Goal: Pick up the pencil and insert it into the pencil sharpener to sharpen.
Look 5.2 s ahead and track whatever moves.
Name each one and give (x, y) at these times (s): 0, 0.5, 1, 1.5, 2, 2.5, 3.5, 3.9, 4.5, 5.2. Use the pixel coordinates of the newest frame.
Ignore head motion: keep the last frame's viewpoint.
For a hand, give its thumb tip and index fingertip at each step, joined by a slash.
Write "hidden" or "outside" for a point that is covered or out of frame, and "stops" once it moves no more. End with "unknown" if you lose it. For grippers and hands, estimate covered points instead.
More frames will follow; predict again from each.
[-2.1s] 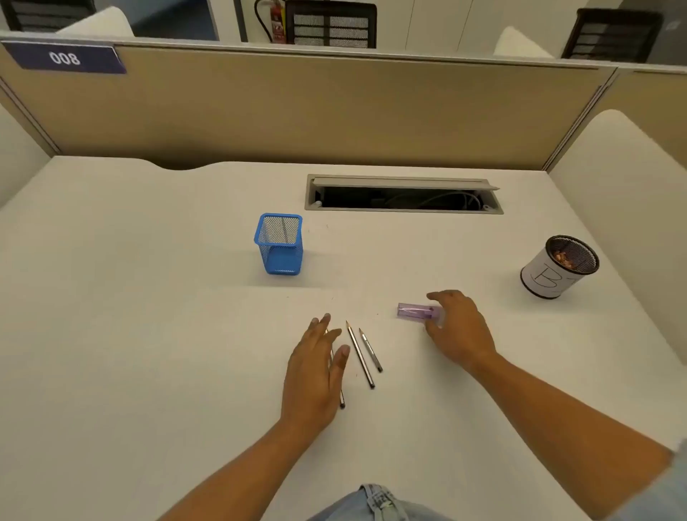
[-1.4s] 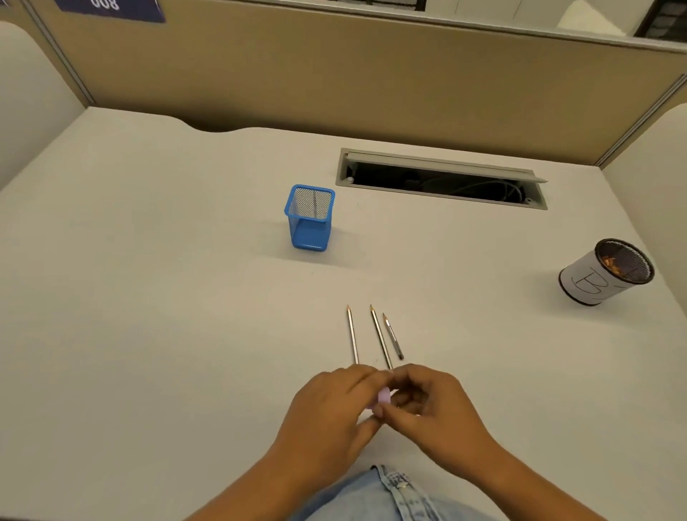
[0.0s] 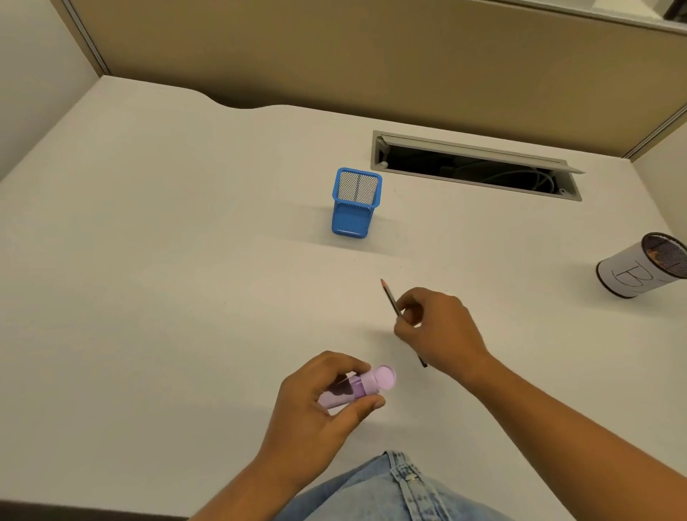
purple pencil sharpener: (354, 389) (385, 376) (451, 392) (478, 403) (485, 437) (476, 423) (481, 421) (487, 441) (491, 429) (478, 396)
long black and silver pencil: (403, 321) (505, 373) (611, 413) (656, 444) (624, 458) (636, 445) (653, 457) (660, 474) hidden hidden
left hand: (382, 399)/(370, 374) (434, 387)/(421, 353) (524, 411)/(515, 378) (572, 441)/(548, 405) (544, 425)/(525, 427) (569, 468)/(534, 438) (560, 453)/(531, 443) (570, 474)/(537, 466) (555, 456)/(537, 441) (539, 422)/(525, 414)
right hand: (402, 322)/(397, 311) (505, 370)/(480, 353) (581, 395)/(569, 372) (587, 410)/(625, 420) (586, 442)/(574, 430) (585, 416)/(597, 407) (588, 430)/(636, 441) (612, 447)/(630, 445) (564, 439)/(638, 458) (562, 389)/(613, 413)

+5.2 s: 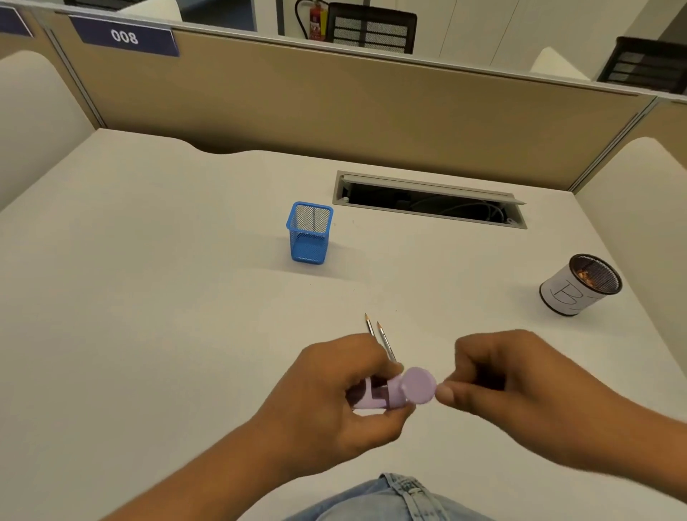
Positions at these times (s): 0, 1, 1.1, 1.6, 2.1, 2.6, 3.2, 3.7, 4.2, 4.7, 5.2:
purple pencil sharpener: (383, 393) (377, 409) (368, 402) (356, 380) (361, 381) (366, 382) (394, 394) (400, 390) (387, 405) (376, 413) (397, 439)
long black and silver pencil: hidden (437, 403) (430, 393) (453, 365) (461, 360) (451, 363) (455, 371) (459, 378) (449, 398) (430, 417) (451, 434)
left hand: (413, 404)/(394, 394) (412, 419)/(390, 409) (408, 416)/(387, 403) (398, 394)/(376, 381) (404, 396)/(385, 378) (409, 399)/(390, 383) (424, 401)/(402, 388) (428, 399)/(407, 387) (431, 417)/(404, 405) (412, 430)/(392, 416) (410, 432)/(403, 413)
right hand: (428, 374)/(470, 393) (429, 383)/(471, 402) (439, 379)/(457, 395) (461, 364)/(475, 380) (454, 390)/(460, 389) (455, 389)/(440, 378) (445, 384)/(498, 396) (441, 389)/(501, 397) (454, 405)/(486, 413) (434, 400)/(466, 419) (425, 413)/(479, 464)

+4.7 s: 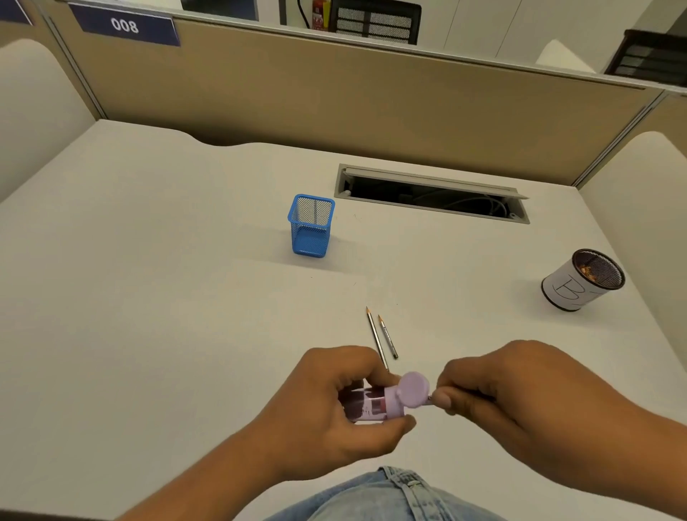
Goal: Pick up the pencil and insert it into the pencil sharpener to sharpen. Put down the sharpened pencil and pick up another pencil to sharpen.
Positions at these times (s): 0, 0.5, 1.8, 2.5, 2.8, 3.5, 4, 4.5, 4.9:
purple pencil sharpener: (376, 403) (397, 428) (342, 348) (353, 335) (348, 338) (337, 372) (339, 366) (349, 376) (348, 376)
long black and silver pencil: (432, 401) (450, 424) (416, 321) (417, 315) (415, 321) stops
short black and silver pencil: (388, 336) (388, 336) (388, 336) (388, 336) (388, 336) (401, 313) (431, 338) (428, 365) (425, 367)
left hand: (411, 420)/(392, 405) (410, 422)/(403, 404) (368, 355)/(362, 341) (378, 345)/(373, 328) (381, 343)/(371, 329) (368, 384)/(364, 365) (378, 370)/(370, 343) (388, 391)/(381, 362) (387, 390)/(378, 364)
right hand: (434, 390)/(466, 410) (425, 403)/(479, 454) (411, 325)/(415, 325) (408, 321)/(415, 319) (419, 306)/(424, 314) (407, 326)/(405, 319) (435, 355)/(438, 345) (439, 377)/(424, 365) (439, 376)/(422, 367)

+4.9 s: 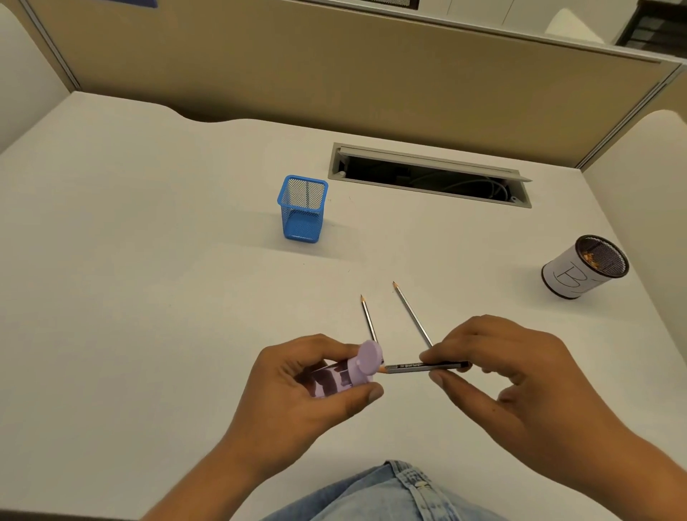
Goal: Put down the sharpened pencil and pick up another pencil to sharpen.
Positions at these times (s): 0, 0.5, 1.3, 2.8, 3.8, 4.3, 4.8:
purple pencil sharpener: (338, 377) (345, 372) (367, 387) (428, 439) (326, 457) (329, 375) (307, 356)
short black and silver pencil: (423, 367) (431, 357) (422, 381) hidden hidden (391, 377) (411, 321)
left hand: (381, 392)/(371, 363) (391, 388)/(379, 361) (411, 407)/(401, 387) (445, 442)/(436, 414) (315, 438)/(297, 449) (334, 374)/(330, 354) (346, 360)/(325, 348)
right hand: (437, 377)/(420, 368) (445, 364)/(429, 358) (429, 383)/(422, 378) (429, 426)/(451, 455) (326, 429)/(371, 456) (375, 356)/(375, 401) (408, 319)/(405, 317)

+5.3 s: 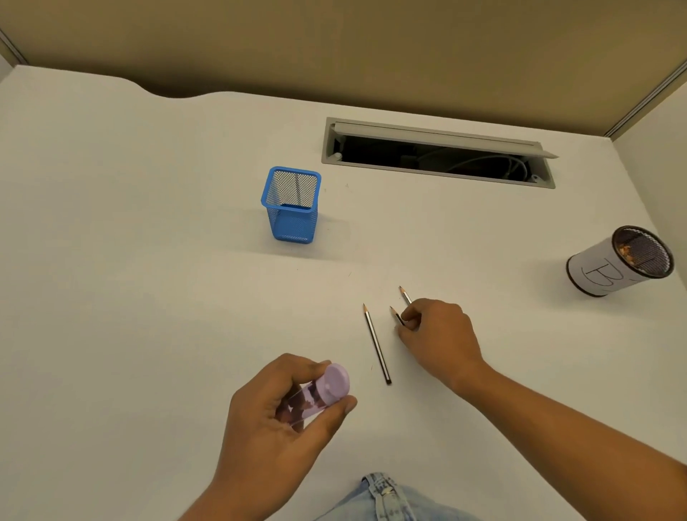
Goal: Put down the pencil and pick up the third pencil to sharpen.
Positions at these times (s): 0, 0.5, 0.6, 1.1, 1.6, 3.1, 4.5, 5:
purple pencil sharpener: (313, 396) (328, 388) (332, 389) (320, 406) (304, 429) (352, 519) outside (269, 441)
long black and silver pencil: (377, 344) (377, 344) (377, 344) (375, 327) (441, 417) (422, 493) outside (416, 405)
left hand: (354, 398)/(332, 379) (371, 388)/(346, 374) (377, 388)/(351, 374) (376, 414)/(343, 383) (344, 435)/(336, 403) outside/(376, 507) outside (331, 440)/(296, 434)
right hand: (400, 324)/(402, 321) (389, 328)/(399, 334) (380, 335)/(390, 339) (377, 333)/(377, 327) (434, 423)/(417, 425) (417, 493)/(456, 513) (412, 511)/(465, 516) (416, 389)/(428, 433)

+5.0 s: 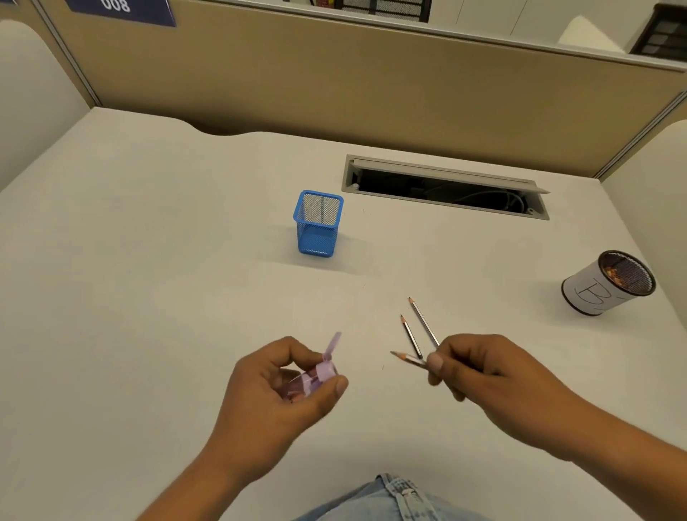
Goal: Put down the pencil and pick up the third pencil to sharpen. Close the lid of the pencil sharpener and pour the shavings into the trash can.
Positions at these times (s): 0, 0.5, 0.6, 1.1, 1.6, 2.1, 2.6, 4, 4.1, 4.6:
purple pencil sharpener: (309, 381) (312, 394) (311, 393) (312, 391) (321, 383) (324, 382) (337, 381) (362, 378) (369, 379) (456, 357)
long black and silver pencil: (424, 364) (392, 343) (392, 350) (387, 345) (389, 344) (384, 327) stops
left hand: (358, 382)/(329, 379) (348, 392)/(336, 389) (346, 392)/(334, 389) (349, 387)/(336, 383) (354, 380)/(344, 376) (358, 381)/(348, 376) (378, 377)/(362, 376) (389, 400)/(376, 372) (394, 400)/(382, 371) (469, 367)/(470, 352)
right hand: (424, 354)/(433, 390) (399, 349)/(396, 348) (393, 346)/(392, 347) (391, 342)/(392, 347) (391, 340)/(393, 342) (389, 328)/(395, 326) (377, 343)/(359, 336) (402, 398)/(388, 362) (409, 401)/(394, 362) (449, 346)/(459, 346)

